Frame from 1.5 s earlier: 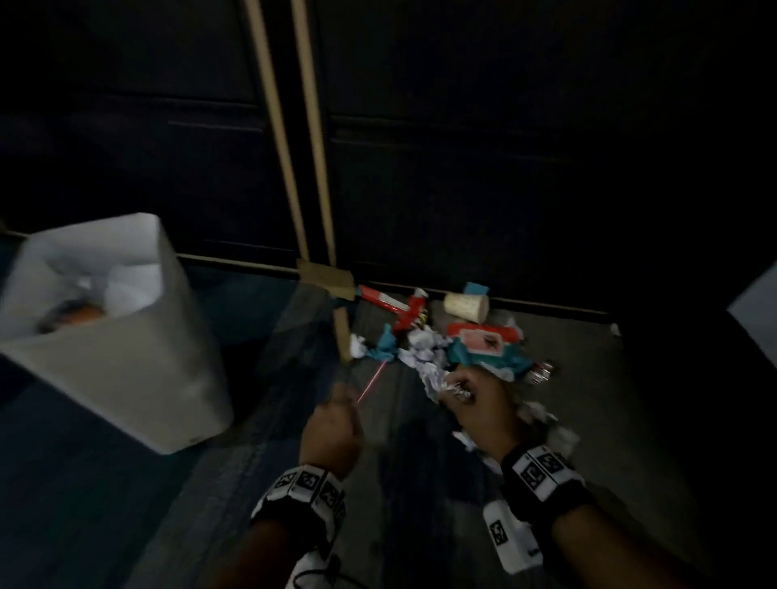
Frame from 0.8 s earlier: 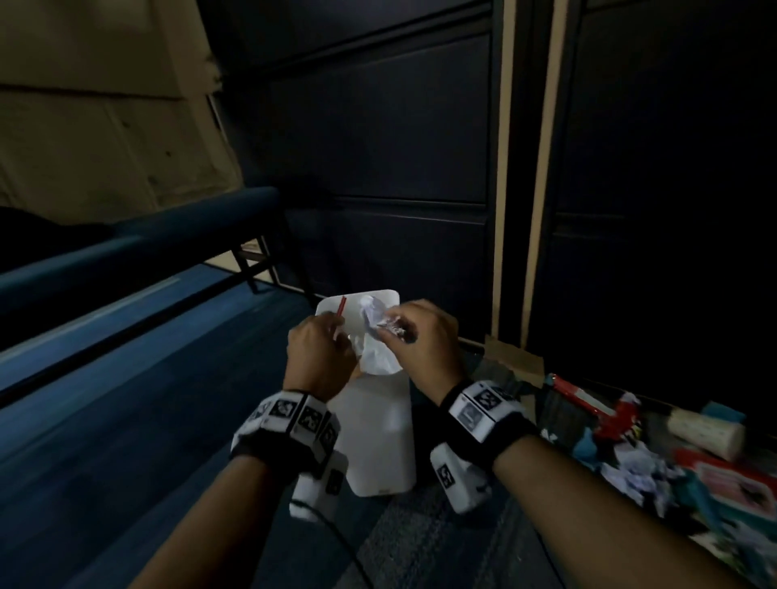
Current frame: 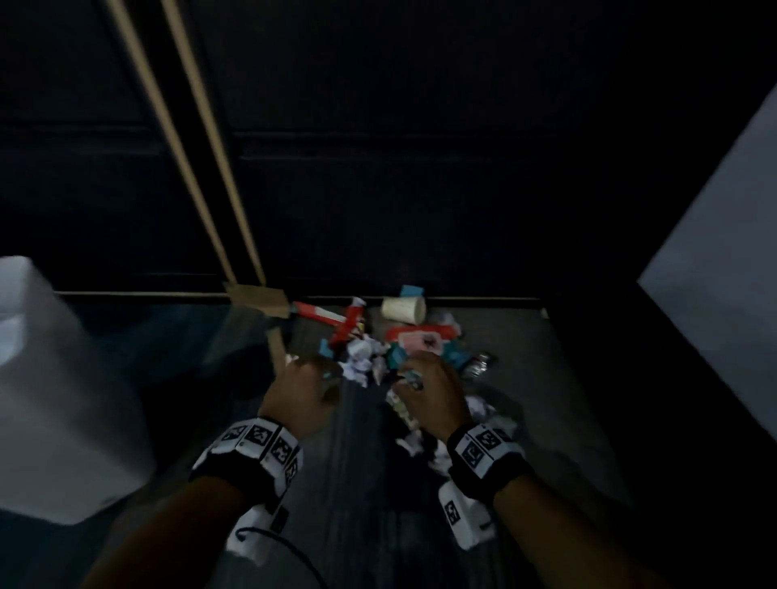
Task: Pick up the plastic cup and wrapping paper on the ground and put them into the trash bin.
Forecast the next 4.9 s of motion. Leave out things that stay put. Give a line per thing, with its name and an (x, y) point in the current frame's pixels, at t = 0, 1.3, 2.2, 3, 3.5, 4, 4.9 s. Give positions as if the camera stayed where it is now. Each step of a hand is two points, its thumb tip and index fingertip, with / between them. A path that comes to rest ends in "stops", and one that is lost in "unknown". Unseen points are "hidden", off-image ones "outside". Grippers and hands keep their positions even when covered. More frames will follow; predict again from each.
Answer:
crumpled white paper wad: hidden (322, 375) outside hidden hidden outside outside
crumpled white tissue: (478, 408) (478, 408) hidden hidden (464, 405) (179, 303) hidden
left hand: (334, 392)/(340, 381) (332, 401)/(335, 380) outside unknown
right hand: (398, 385)/(398, 374) (384, 423)/(387, 384) outside (427, 402)/(434, 383) (457, 403)/(452, 402) (177, 318)/(181, 279) (119, 350)/(132, 318)

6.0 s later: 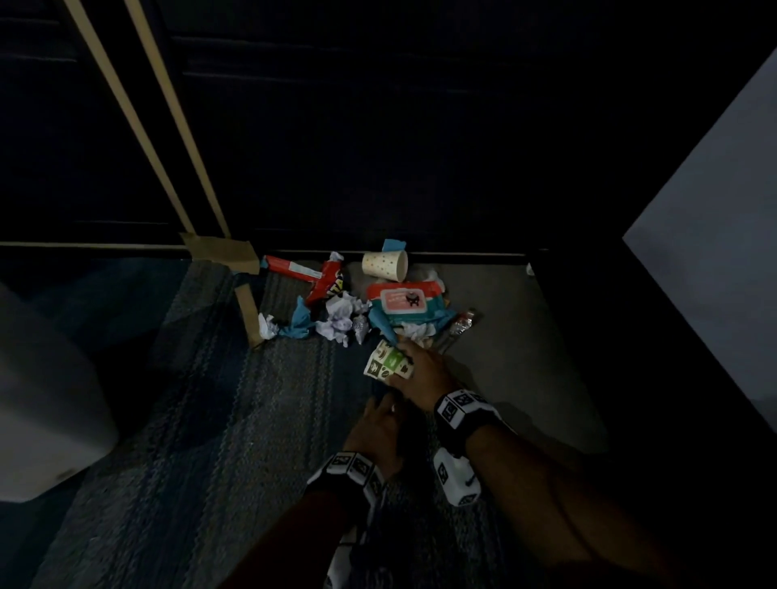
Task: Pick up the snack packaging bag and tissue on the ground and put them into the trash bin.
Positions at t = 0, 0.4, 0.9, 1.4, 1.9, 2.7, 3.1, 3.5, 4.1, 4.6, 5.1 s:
green patterned cup: (388, 362) (387, 372) (219, 216) outside hidden hidden hidden hidden outside stops
small white paper scrap: hidden (346, 405) (71, 178) outside hidden hidden hidden hidden hidden hidden hidden
long blue wrapper: hidden hidden hidden hidden hidden (418, 370) (420, 390) (389, 349) outside outside outside
twisted white tissue: (416, 332) (416, 332) hidden hidden hidden (417, 332) (423, 335) (409, 314) (97, 210) outside hidden
left hand: (410, 452)/(411, 411) (345, 406)/(354, 399) (41, 180)/(41, 152) outside outside (399, 369)/(403, 340) (408, 372)/(421, 352) (368, 340)/(380, 316) (11, 251)/outside outside (28, 242)/(4, 210)
right hand: (385, 382)/(395, 347) (380, 392)/(388, 361) (175, 241)/(205, 186) outside outside (430, 343)/(427, 326) (428, 345)/(420, 333) (419, 318)/(419, 313) (117, 220)/(124, 208) outside (179, 258)/(182, 260)

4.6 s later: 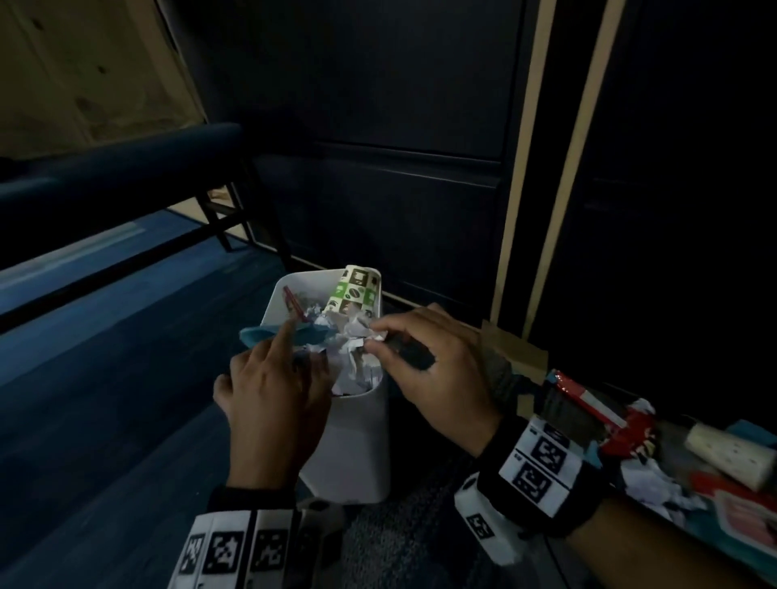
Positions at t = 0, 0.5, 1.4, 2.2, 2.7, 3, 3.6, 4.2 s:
narrow blue wrapper: (761, 559) (761, 559) (761, 559) (666, 466) (426, 293) (272, 289) (306, 330) hidden
silver and red foil wrapper: outside outside outside outside (547, 419) (372, 350) (360, 392) (360, 392)
left hand: (320, 355)/(297, 316) (485, 368)/(474, 333) outside (719, 565)/(727, 563) (497, 364)/(506, 350) (359, 344)/(362, 329) (306, 361)/(310, 309) (550, 317)/(564, 312)
right hand: (370, 347)/(375, 330) (559, 401)/(555, 399) outside outside (600, 363)/(596, 350) (436, 298)/(435, 296) (358, 319)/(357, 285) (623, 440)/(624, 425)

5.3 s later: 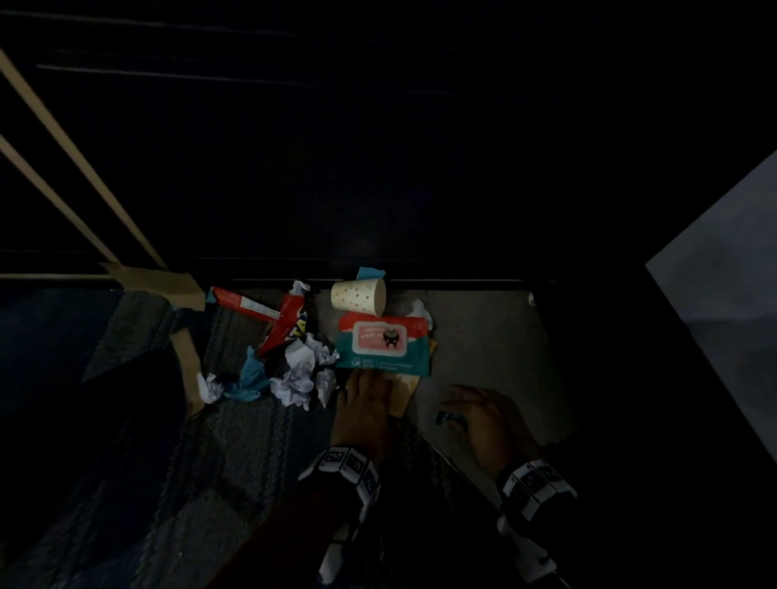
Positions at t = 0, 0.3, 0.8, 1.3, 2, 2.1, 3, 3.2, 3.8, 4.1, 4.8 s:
orange snack bag: (403, 391) (404, 374) (397, 377) (383, 399) (250, 382) (168, 367) outside outside outside stops
small blue wrapper: (444, 419) (445, 419) (441, 420) (395, 414) (257, 396) (146, 401) hidden hidden hidden hidden hidden
crumpled blue paper: (248, 378) (248, 378) (248, 378) (248, 378) hidden hidden hidden hidden hidden hidden (241, 362)
left hand: (397, 416)/(390, 375) (401, 404)/(390, 357) (363, 374)/(362, 375) (346, 409)/(352, 406) (192, 394)/(221, 385) (110, 399)/(143, 375) outside outside unknown
right hand: (453, 419)/(440, 404) (448, 416)/(445, 400) (440, 409)/(441, 392) (428, 409)/(424, 395) (299, 374)/(296, 366) (228, 370)/(228, 363) outside outside outside outside (311, 386)/(303, 349)

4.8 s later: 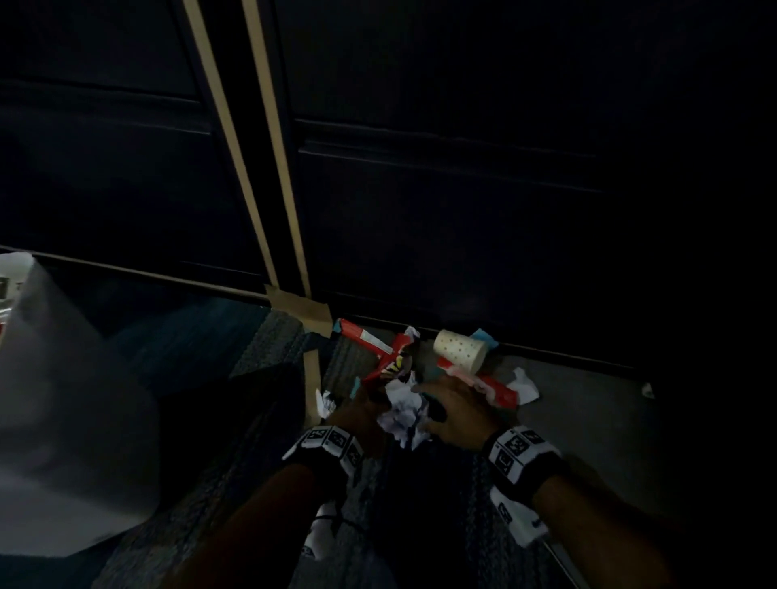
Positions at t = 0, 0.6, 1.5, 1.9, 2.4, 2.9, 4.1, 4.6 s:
crumpled blue paper: (356, 389) (275, 360) outside outside outside stops
crumpled white paper: (410, 419) (427, 413) (86, 299) outside hidden hidden hidden hidden
crumpled white paper ball: (398, 419) (398, 419) (398, 419) (398, 419) (398, 419) (398, 419) (373, 415) (371, 486)
white tissue piece: hidden hidden hidden hidden hidden hidden (411, 411) (382, 448)
left hand: (377, 430)/(381, 403) (352, 418)/(350, 416) outside outside outside (319, 413)/(306, 425) (352, 419)/(354, 406) (366, 490)/(369, 456)
right hand: (419, 425)/(415, 388) (422, 427)/(423, 396) (83, 314)/(73, 286) outside (13, 371)/(30, 341) (390, 389)/(386, 388) (404, 423)/(403, 399) (375, 455)/(371, 444)

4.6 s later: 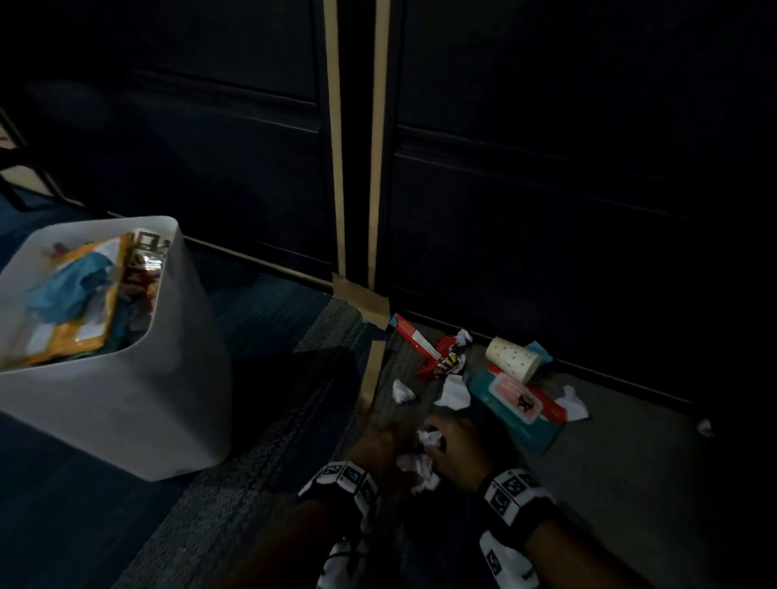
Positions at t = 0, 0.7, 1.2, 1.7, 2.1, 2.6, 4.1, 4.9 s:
crumpled white paper ball: (419, 471) (362, 348) (31, 259) (56, 302) (75, 334) (75, 334) (75, 334) hidden
white tissue piece: (431, 438) (404, 357) (168, 280) (154, 303) (143, 320) (143, 320) (143, 320) hidden
small white paper ball: (402, 391) (402, 391) (402, 391) (402, 391) (402, 391) (402, 391) (287, 292) hidden
left hand: (415, 474)/(417, 444) (351, 351)/(335, 372) (43, 262)/(9, 279) (112, 327)/(73, 354) (84, 320)/(9, 327) (369, 434)/(360, 423) (296, 297)/(301, 283) (46, 282)/(45, 261)
right hand: (426, 442)/(422, 432) (404, 367)/(394, 352) (156, 300)/(149, 274) (71, 324)/(132, 352) (173, 326)/(175, 322) (411, 376)/(407, 373) (303, 344)/(299, 301) (61, 336)/(81, 269)

